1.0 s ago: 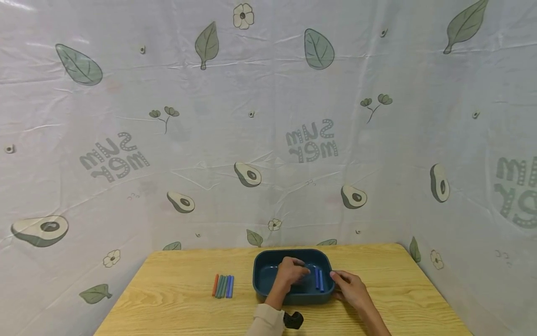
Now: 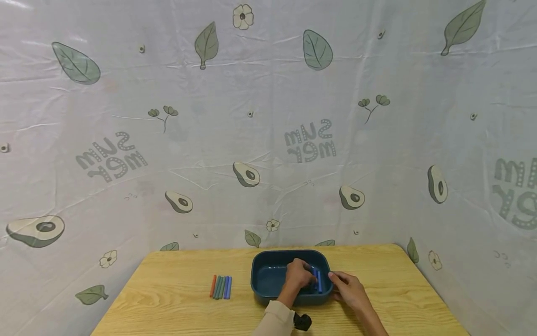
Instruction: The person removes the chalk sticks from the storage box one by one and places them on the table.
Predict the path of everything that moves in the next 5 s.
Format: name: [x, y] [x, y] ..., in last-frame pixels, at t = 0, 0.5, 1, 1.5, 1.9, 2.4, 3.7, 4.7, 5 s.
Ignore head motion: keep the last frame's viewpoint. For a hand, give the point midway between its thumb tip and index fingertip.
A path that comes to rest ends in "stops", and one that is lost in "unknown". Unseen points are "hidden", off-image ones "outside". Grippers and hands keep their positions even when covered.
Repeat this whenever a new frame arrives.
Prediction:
dark blue chalk stick: [315, 279] [315, 279] [315, 277] [316, 277] [316, 277] [315, 275] [272, 260] [235, 263] [225, 267]
left hand: [319, 275] [320, 277] [318, 279] [319, 277] [315, 276] [319, 273] [278, 259] [239, 261] [227, 265]

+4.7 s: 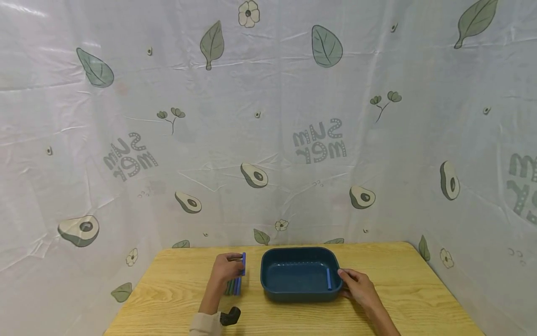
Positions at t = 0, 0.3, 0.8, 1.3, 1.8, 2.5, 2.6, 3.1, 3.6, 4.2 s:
dark blue chalk stick: [244, 264] [234, 267] [223, 275] [221, 280] stops
left hand: [248, 261] [237, 265] [227, 273] [225, 278] [224, 277] [243, 261] [248, 259] [269, 252] [292, 255] [310, 266]

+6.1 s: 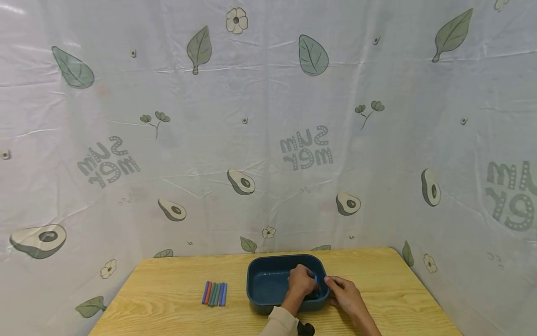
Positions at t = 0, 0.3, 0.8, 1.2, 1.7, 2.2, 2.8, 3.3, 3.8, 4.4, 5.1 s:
light blue chalk stick: [316, 284] [317, 284] [316, 281] [308, 277] [296, 273] [284, 273] [265, 268] [245, 269] [223, 272] [195, 278] [200, 289]
left hand: [322, 282] [321, 281] [321, 280] [314, 275] [301, 270] [290, 269] [270, 264] [249, 264] [228, 268] [200, 274] [204, 285]

